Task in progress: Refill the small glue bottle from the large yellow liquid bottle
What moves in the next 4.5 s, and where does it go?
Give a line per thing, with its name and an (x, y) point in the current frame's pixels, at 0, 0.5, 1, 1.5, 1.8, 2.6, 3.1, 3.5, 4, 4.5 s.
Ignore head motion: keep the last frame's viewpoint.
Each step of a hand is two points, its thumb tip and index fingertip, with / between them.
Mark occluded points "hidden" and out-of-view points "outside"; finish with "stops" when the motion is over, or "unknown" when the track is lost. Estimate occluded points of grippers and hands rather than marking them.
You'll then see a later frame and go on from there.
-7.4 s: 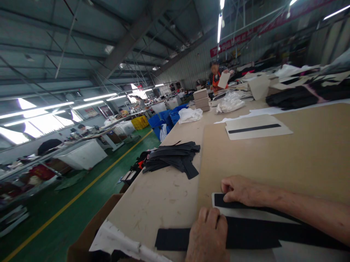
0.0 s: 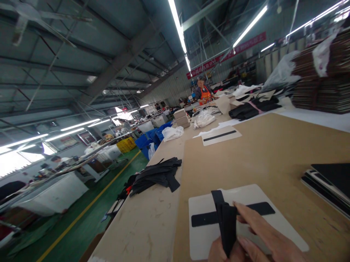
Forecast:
bundle of black fabric strips: hidden hidden (193, 250) (192, 234) (193, 235) (186, 235) (188, 230) (196, 228) (196, 227) (190, 221)
black fabric strip: hidden (244, 221) (256, 187) (233, 201) (229, 203) (225, 192) (227, 197) stops

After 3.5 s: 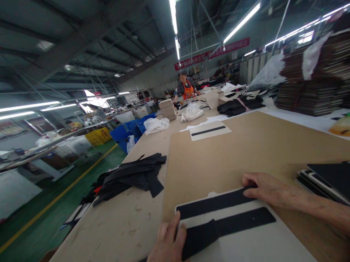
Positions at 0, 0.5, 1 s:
bundle of black fabric strips: (183, 245) (183, 244) (176, 240)
left hand: outside/(183, 226) (174, 258)/(183, 226) (186, 241)/(192, 207)
right hand: (248, 193)/(249, 191) (248, 191)/(249, 188) (242, 204)/(214, 198)

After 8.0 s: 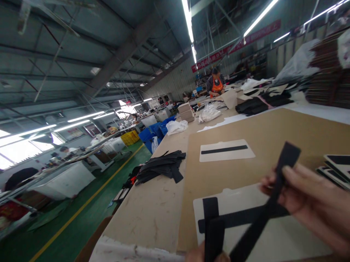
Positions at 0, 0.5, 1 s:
black fabric strip: (265, 215) (256, 189) (239, 202)
right hand: (279, 171)/(271, 174) (220, 188)/(220, 187) (208, 205)/(204, 203)

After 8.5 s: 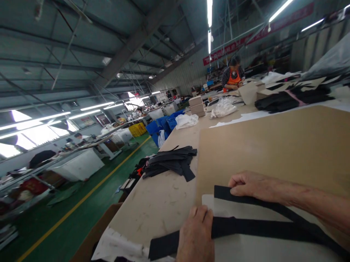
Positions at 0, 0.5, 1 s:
black fabric strip: (279, 208) (259, 210) (257, 209)
right hand: (232, 194)/(232, 195) (221, 202)/(218, 200) (219, 202)/(218, 199)

